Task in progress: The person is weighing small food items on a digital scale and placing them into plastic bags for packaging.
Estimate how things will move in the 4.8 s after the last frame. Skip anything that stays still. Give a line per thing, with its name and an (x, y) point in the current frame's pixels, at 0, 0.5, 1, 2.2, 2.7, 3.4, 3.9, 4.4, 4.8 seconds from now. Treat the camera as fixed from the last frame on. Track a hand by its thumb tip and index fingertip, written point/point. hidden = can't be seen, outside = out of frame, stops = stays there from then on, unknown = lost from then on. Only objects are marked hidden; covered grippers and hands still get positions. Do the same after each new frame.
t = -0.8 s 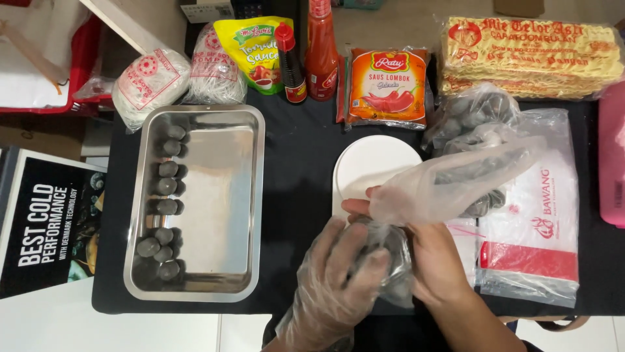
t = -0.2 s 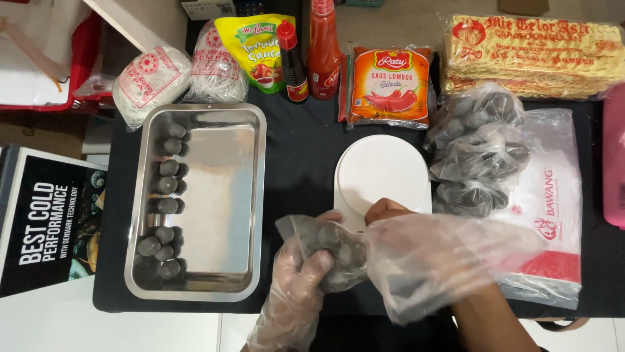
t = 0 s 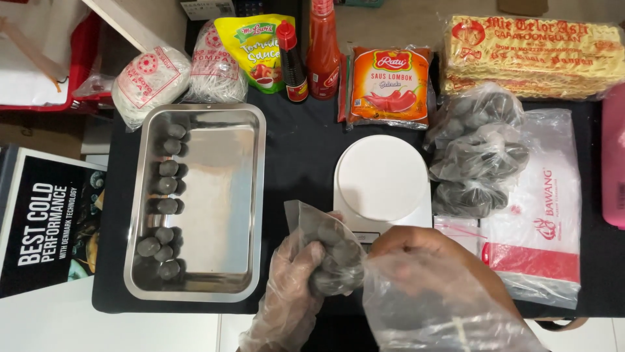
clear plastic bag of grey meatballs: (335, 256) (334, 261) (337, 261) (349, 247) (348, 245) (378, 287) (373, 294) (435, 224) (513, 90)
left hand: (321, 245)/(340, 222) (320, 250)/(336, 232) (321, 251)/(337, 227) (323, 238)/(346, 215) (319, 238)/(332, 211) (359, 297)/(370, 255) (352, 297)/(366, 262) (428, 237)/(425, 184) (511, 110)/(499, 56)
right hand: (397, 264)/(372, 259) (460, 279)/(395, 293) (462, 240)/(405, 314) (384, 244)/(379, 231) (385, 249)/(375, 229) (390, 257)/(382, 258) (392, 253)/(378, 259) (462, 256)/(462, 200) (548, 104)/(537, 85)

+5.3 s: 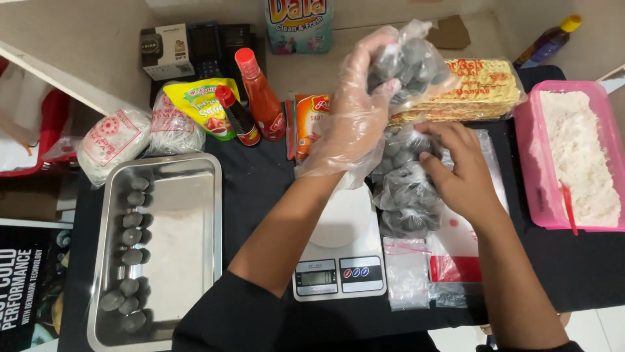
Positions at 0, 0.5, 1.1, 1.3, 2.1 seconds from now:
clear plastic bag of grey meatballs: (408, 66) (417, 108) stops
left hand: (393, 92)/(394, 43) (408, 127)/(419, 88) (396, 103)/(407, 77) (403, 73)/(411, 46) (416, 73)/(411, 80)

